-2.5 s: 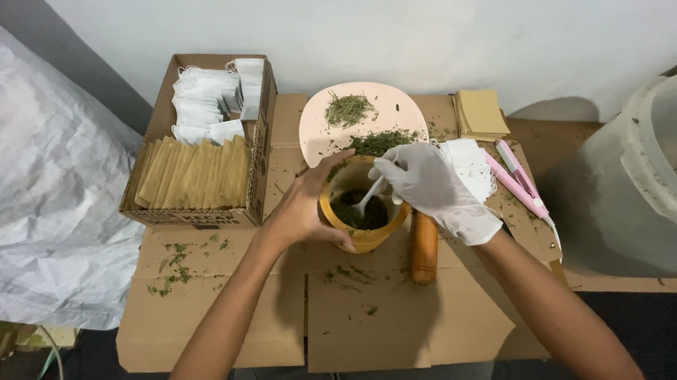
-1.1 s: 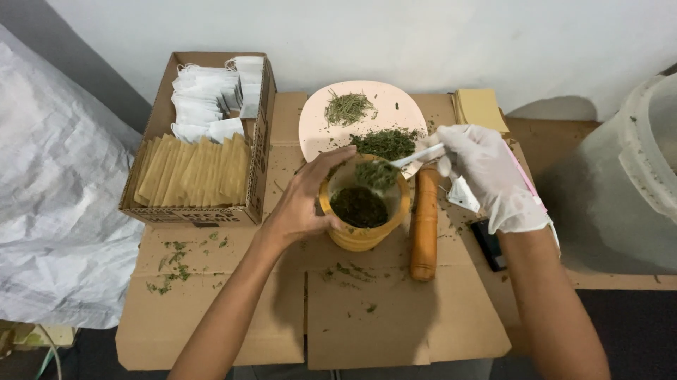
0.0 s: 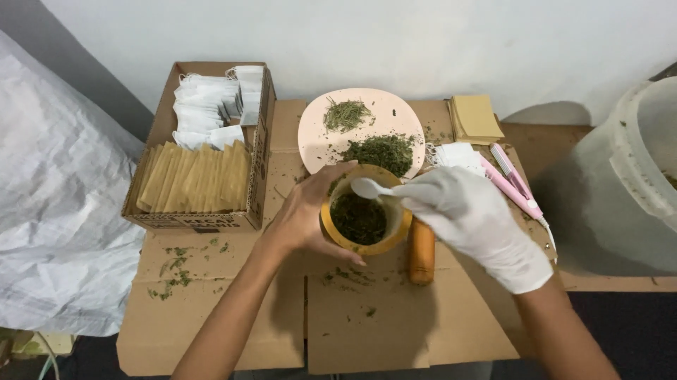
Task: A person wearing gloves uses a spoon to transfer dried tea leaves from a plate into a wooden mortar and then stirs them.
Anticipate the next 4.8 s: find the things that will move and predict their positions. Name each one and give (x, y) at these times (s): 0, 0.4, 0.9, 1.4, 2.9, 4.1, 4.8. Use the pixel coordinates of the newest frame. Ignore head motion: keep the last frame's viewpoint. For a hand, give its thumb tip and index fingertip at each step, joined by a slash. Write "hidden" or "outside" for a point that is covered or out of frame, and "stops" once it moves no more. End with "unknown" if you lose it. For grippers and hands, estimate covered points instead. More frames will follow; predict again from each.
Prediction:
wooden mortar: (365, 210) (361, 212) (362, 211) (363, 212) (361, 204) (354, 201) (361, 212)
white plastic spoon: (385, 191) (370, 217) (366, 218) (387, 199) (382, 204) (405, 140) (383, 200)
left hand: (361, 266)/(355, 164) (365, 266)/(357, 171) (365, 263)/(354, 169) (365, 268)/(355, 169) (367, 254)/(347, 158) (356, 248)/(334, 152) (365, 265)/(349, 165)
right hand: (404, 207)/(398, 195) (405, 234)/(403, 233) (407, 222)/(395, 228) (437, 214)/(402, 203) (410, 208)/(387, 206) (449, 155)/(428, 145) (432, 217)/(410, 212)

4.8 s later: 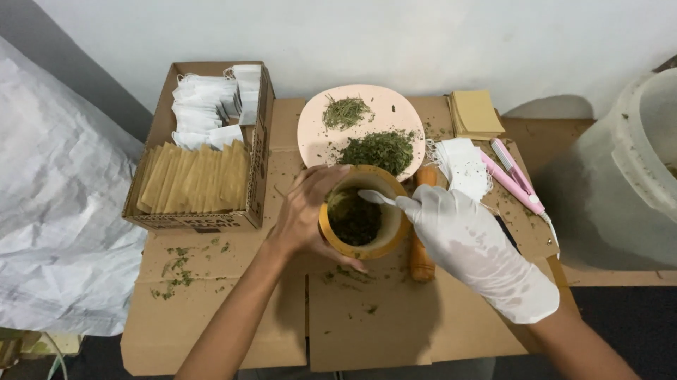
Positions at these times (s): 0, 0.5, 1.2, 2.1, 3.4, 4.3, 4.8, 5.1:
white plastic spoon: (385, 199) (376, 231) (375, 204) (397, 134) (362, 197) (362, 217) (363, 201) (370, 210)
left hand: (367, 264)/(350, 165) (370, 271)/(351, 176) (363, 260)/(344, 161) (354, 249)/(337, 157) (357, 259)/(332, 167) (357, 263)/(337, 174) (362, 265)/(341, 176) (364, 269)/(342, 174)
right hand: (434, 216)/(412, 212) (397, 234)/(384, 230) (404, 194)/(389, 205) (418, 143)/(405, 138) (387, 208)/(383, 207) (385, 226)/(386, 228) (388, 213)/(389, 218) (392, 225)/(398, 230)

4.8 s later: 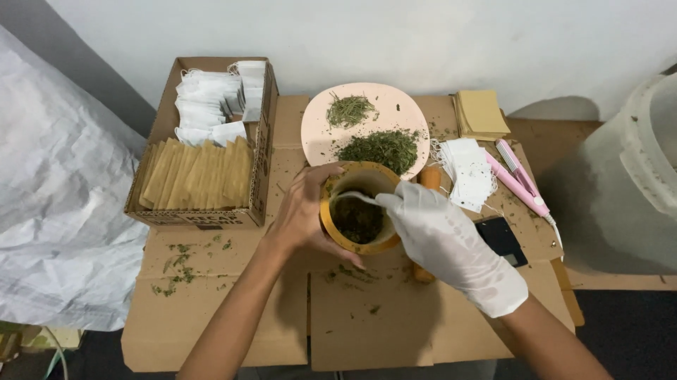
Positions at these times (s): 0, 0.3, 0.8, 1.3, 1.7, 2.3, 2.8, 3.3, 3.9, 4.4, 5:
wooden mortar: (364, 208) (364, 207) (370, 215) (369, 213) (368, 209) (360, 203) (360, 202) (367, 214) (371, 220) stops
white plastic spoon: (366, 198) (373, 208) (381, 236) (375, 222) (381, 208) (413, 158) (406, 127) (373, 217) (369, 221) (386, 238) (380, 229)
left hand: (364, 263)/(343, 174) (366, 267)/(345, 171) (367, 266)/(349, 171) (368, 270)/(346, 181) (367, 268)/(344, 177) (360, 250)/(333, 164) (360, 250)/(331, 162) (368, 268)/(352, 178) (374, 271)/(356, 190) (372, 279)/(362, 194) (379, 281)/(360, 189)
right hand: (391, 212)/(392, 216) (395, 223)/(401, 228) (409, 244)/(392, 235) (398, 208)/(386, 229) (414, 199)/(399, 206) (448, 158)/(428, 160) (431, 137)/(413, 129) (395, 230)/(398, 232) (397, 232)/(395, 232) (413, 253)/(406, 255) (412, 230)/(390, 230)

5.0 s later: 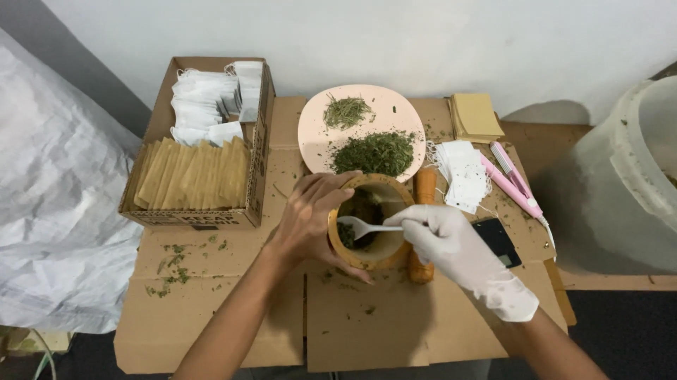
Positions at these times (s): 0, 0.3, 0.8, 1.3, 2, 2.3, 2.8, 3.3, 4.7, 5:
wooden mortar: (370, 221) (365, 212) (357, 198) (357, 200) (368, 223) (369, 220) (367, 212) (357, 204) (364, 205) (363, 206)
white plastic spoon: (376, 228) (380, 221) (419, 137) (414, 128) (370, 209) (385, 225) (377, 233) (372, 212) (354, 203) (356, 197)
left hand: (374, 281)/(356, 188) (373, 270)/(347, 176) (357, 247)/(327, 158) (357, 254)/(328, 161) (371, 279)/(354, 193) (375, 276)/(355, 186) (371, 264)/(348, 175) (366, 256)/(333, 154) (370, 257)/(345, 156) (370, 259)/(344, 156)
right hand: (407, 229)/(386, 230) (424, 218)/(402, 221) (458, 143)/(439, 138) (453, 139)/(430, 133) (405, 233)/(398, 232) (402, 241)/(411, 253) (404, 244)/(388, 232) (434, 194)/(423, 192) (370, 189)/(358, 204) (381, 177)/(362, 194)

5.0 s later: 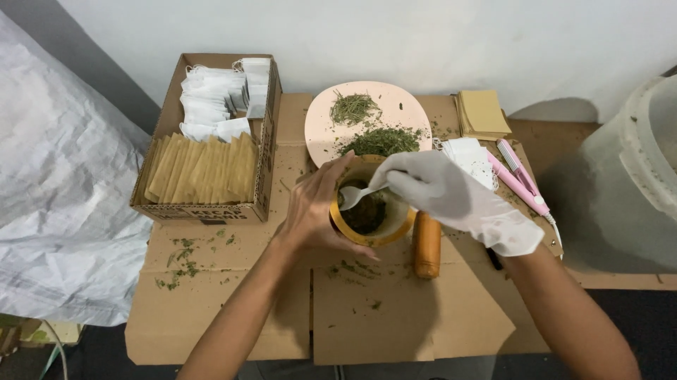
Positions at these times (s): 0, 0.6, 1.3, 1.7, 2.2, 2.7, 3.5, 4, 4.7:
white plastic spoon: (365, 192) (405, 167) (426, 135) (383, 204) (381, 200) (388, 235) (377, 220) (379, 204) (438, 142)
left hand: (377, 254)/(353, 151) (375, 247)/(347, 147) (374, 249)/(346, 149) (382, 268)/(357, 156) (383, 275)/(363, 161) (380, 267)/(354, 170) (380, 267)/(358, 162) (382, 267)/(358, 159) (372, 252)/(342, 148)
right hand: (390, 173)/(371, 189) (459, 169)/(435, 165) (477, 156)/(448, 141) (408, 227)/(407, 227) (417, 222)/(402, 215) (419, 250)/(405, 241) (402, 221)/(387, 223) (412, 206)/(387, 204) (481, 153)/(458, 142)

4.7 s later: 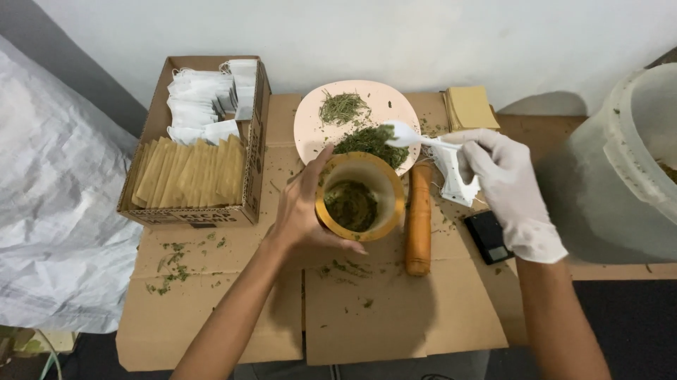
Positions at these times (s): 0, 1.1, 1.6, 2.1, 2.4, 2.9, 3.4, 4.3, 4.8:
wooden mortar: (359, 197) (366, 213) stops
white plastic spoon: (422, 139) (365, 207) (377, 204) (382, 192) (384, 194) (389, 199) (364, 213) hidden hidden
left hand: (361, 251)/(328, 149) (374, 272)/(347, 157) (369, 269)/(340, 157) (368, 268)/(342, 160) (369, 264)/(339, 166) (372, 265)/(347, 169) (378, 275)/(354, 165) (378, 273)/(352, 168) (375, 269)/(351, 164)
right hand: (465, 149)/(442, 140) (397, 224)/(383, 210) (418, 220)/(395, 212) (416, 208)/(415, 203) (423, 215)/(395, 193) (403, 212)/(425, 236) (371, 221)/(372, 222) (353, 208)/(363, 204) (359, 215)/(372, 224)

